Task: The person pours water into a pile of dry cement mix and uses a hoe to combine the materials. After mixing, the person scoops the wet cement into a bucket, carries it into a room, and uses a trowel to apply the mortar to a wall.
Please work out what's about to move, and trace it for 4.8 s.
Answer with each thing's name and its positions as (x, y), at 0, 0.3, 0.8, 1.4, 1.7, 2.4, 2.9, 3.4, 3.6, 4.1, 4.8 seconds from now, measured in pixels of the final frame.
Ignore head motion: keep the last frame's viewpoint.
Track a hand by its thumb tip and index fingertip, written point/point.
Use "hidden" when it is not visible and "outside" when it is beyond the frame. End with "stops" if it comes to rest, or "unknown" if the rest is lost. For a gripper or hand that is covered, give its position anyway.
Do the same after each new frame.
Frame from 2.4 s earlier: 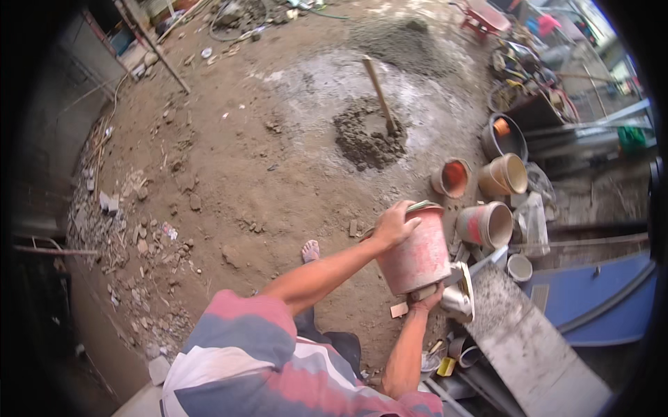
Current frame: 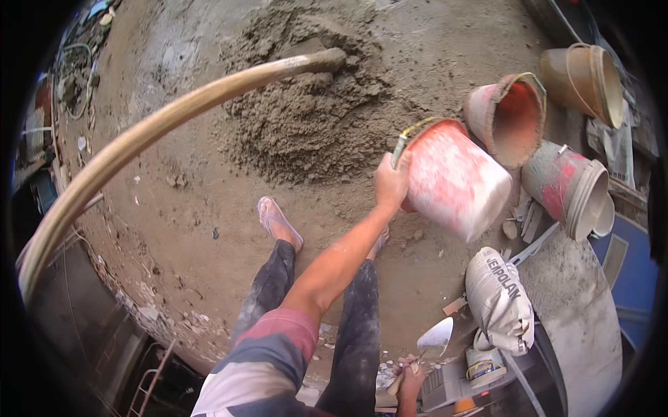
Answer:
worn pink-red bucket with yellow handle: (454, 179) (461, 221) (379, 267) stops
steel trowel with wooden handle: (431, 341) (399, 336) (347, 285) stops
hoe with long wooden handle: (183, 109) (183, 109) (183, 109) (230, 120) (336, 30) (205, 120) (198, 156) (262, 386) (272, 395) (340, 232) (294, 255)
left hand: (406, 147)/(397, 161) (461, 265)/(468, 262) (244, 209)/(269, 128) (96, 280)/(93, 242) (117, 131)/(172, 115) (29, 210)/(44, 207) unknown
right hand: (405, 360)/(408, 355) (384, 348)/(385, 350) (393, 305)/(400, 309) (202, 97)/(229, 105) outside (236, 62)/(249, 73) (256, 80)/(256, 89) (323, 373)/(319, 358) (323, 383)/(319, 376) (381, 279)/(371, 272) (356, 260)/(343, 263)

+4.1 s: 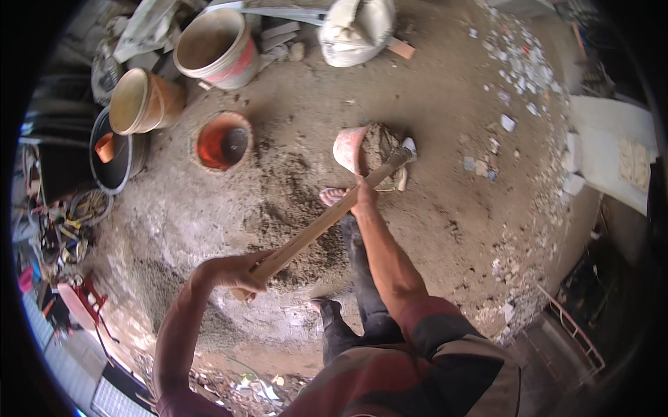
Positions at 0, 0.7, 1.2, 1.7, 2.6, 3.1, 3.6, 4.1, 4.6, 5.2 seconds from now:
hoe with long wooden handle: (334, 214) (322, 263) (323, 223) (321, 238) (282, 313) (288, 337) (282, 360) (314, 268) (289, 330) (298, 311)
left hand: (268, 291)/(277, 252) (337, 302)/(333, 300) (307, 274)/(304, 273) (340, 292)/(336, 291) (319, 327)/(322, 319) (301, 361)/(306, 360) (321, 399)/(324, 401) (347, 317)/(342, 310) (362, 357)/(365, 336) (317, 320)/(321, 320)
right hand: (359, 177)/(360, 181) (353, 195)/(357, 201) (327, 205)/(330, 207) (341, 199)/(347, 203) (277, 278)/(280, 269) (294, 281)/(298, 274) (293, 263)/(299, 261) (337, 177)/(344, 173) (279, 249)/(283, 245) (297, 291)/(297, 283)

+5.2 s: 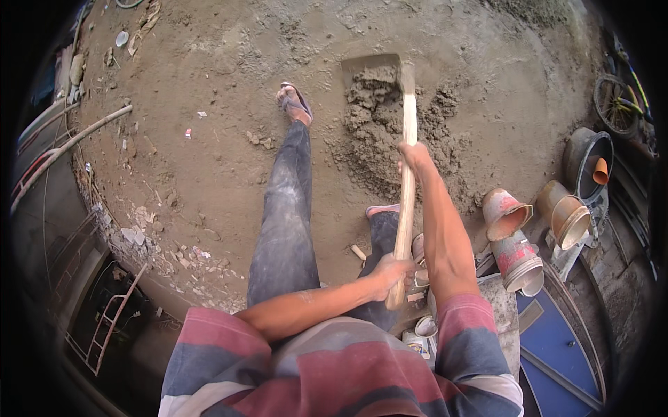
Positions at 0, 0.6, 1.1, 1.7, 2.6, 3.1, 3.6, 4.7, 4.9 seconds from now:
worn pink-red bucket with yellow handle: (421, 255) (421, 255) (421, 255) (421, 255) (421, 255) (437, 260) (406, 327) (364, 364) (359, 368)
steel trowel with wooden handle: (360, 253) (360, 253) (360, 253) (360, 253) (366, 254) (239, 316) (265, 366) (285, 391) (290, 395)
hoe with long wooden handle: (408, 177) (445, 303) (431, 336) (412, 273) hidden hidden hidden hidden hidden
left hand: (416, 263)/(411, 263) (454, 371)/(448, 373) (394, 397)/(386, 390) (316, 192)/(322, 181) (404, 268)/(414, 265) (426, 272)/(430, 262) (421, 338)/(421, 334) (371, 371)/(370, 369) (366, 373)/(365, 374)
right hand: (397, 143)/(400, 146) (449, 239)/(440, 238) (451, 305)/(446, 304) (438, 295)/(438, 287) (355, 239)/(349, 240) (227, 302)/(227, 293) (256, 357)/(254, 356) (280, 386)/(278, 385) (285, 392)/(283, 390)

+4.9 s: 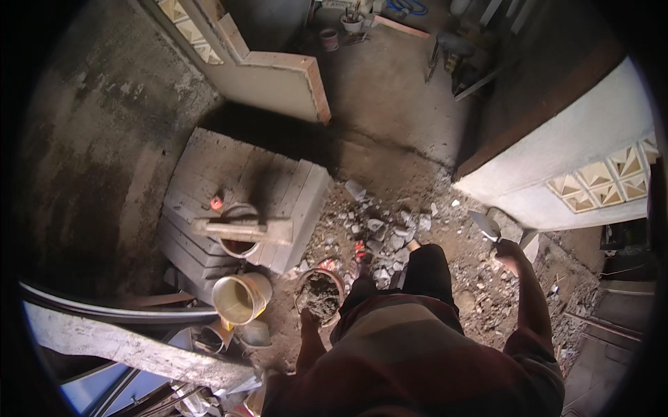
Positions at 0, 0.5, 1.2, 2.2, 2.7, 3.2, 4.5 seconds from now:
worn pink-red bucket with yellow handle: (319, 296) (346, 238) (365, 135) (329, 63) stops
steel trowel with wooden handle: (487, 229) (474, 168) (438, 62) (401, 35) (384, 25) (346, 59) (334, 61)
left hand: (304, 306)/(307, 310) (327, 244)/(333, 247) (354, 137)/(360, 141) (350, 64)/(343, 64) (422, 27)/(426, 30) (386, 62)/(388, 67) (313, 114)/(305, 117)
right hand: (494, 253)/(496, 249) (464, 199)/(467, 197) (449, 86)/(450, 87) (405, 30)/(406, 32) (398, 20)/(400, 23) (359, 56)/(356, 53) (340, 54)/(339, 53)

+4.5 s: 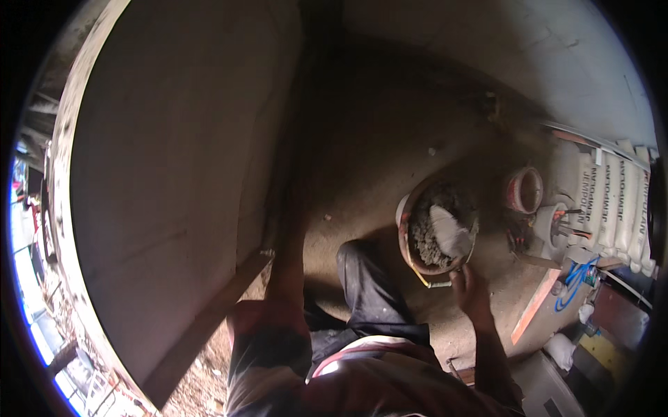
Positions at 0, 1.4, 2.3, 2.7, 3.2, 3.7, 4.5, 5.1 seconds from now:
steel trowel with wooden handle: (450, 236) (466, 223) (482, 217) (464, 235) (468, 220) (461, 237) (456, 222) (453, 225)
left hand: (306, 196)/(298, 180) (279, 338)/(275, 332) (309, 328)/(290, 314) (314, 344)/(305, 330) (309, 325)/(285, 312) (311, 331)/(288, 315) (302, 322)/(278, 311) (304, 320)/(279, 301)
right hand: (454, 272)/(460, 264) (483, 243)/(485, 232) (480, 237)/(484, 235) (465, 241)/(467, 237) (477, 232)/(482, 226) (464, 239)/(463, 249) (455, 233)/(459, 237) (451, 243)/(452, 246)

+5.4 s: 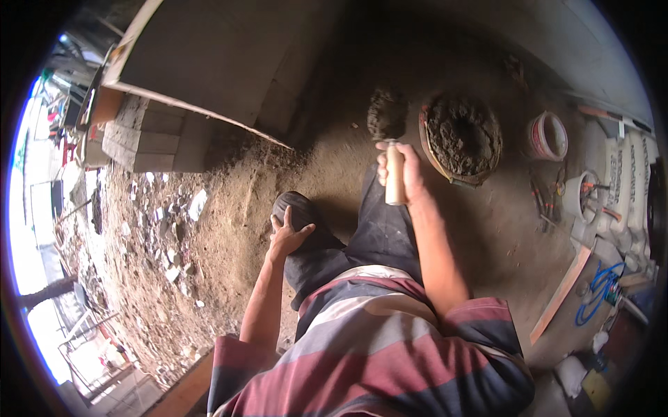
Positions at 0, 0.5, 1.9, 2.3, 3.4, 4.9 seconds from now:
steel trowel with wooden handle: (388, 125) (281, 140) (485, 137) (479, 140) (256, 98) (479, 135)
left hand: (314, 227)/(287, 206) (298, 248)/(276, 223) (318, 250)/(293, 224) (317, 248)/(289, 222) (305, 254)/(285, 229) (308, 248)/(291, 229)
right hand: (398, 142)/(380, 147) (260, 155)/(262, 161) (485, 148)/(489, 153) (477, 164)/(479, 170) (240, 140)/(250, 141) (480, 152)/(482, 162)

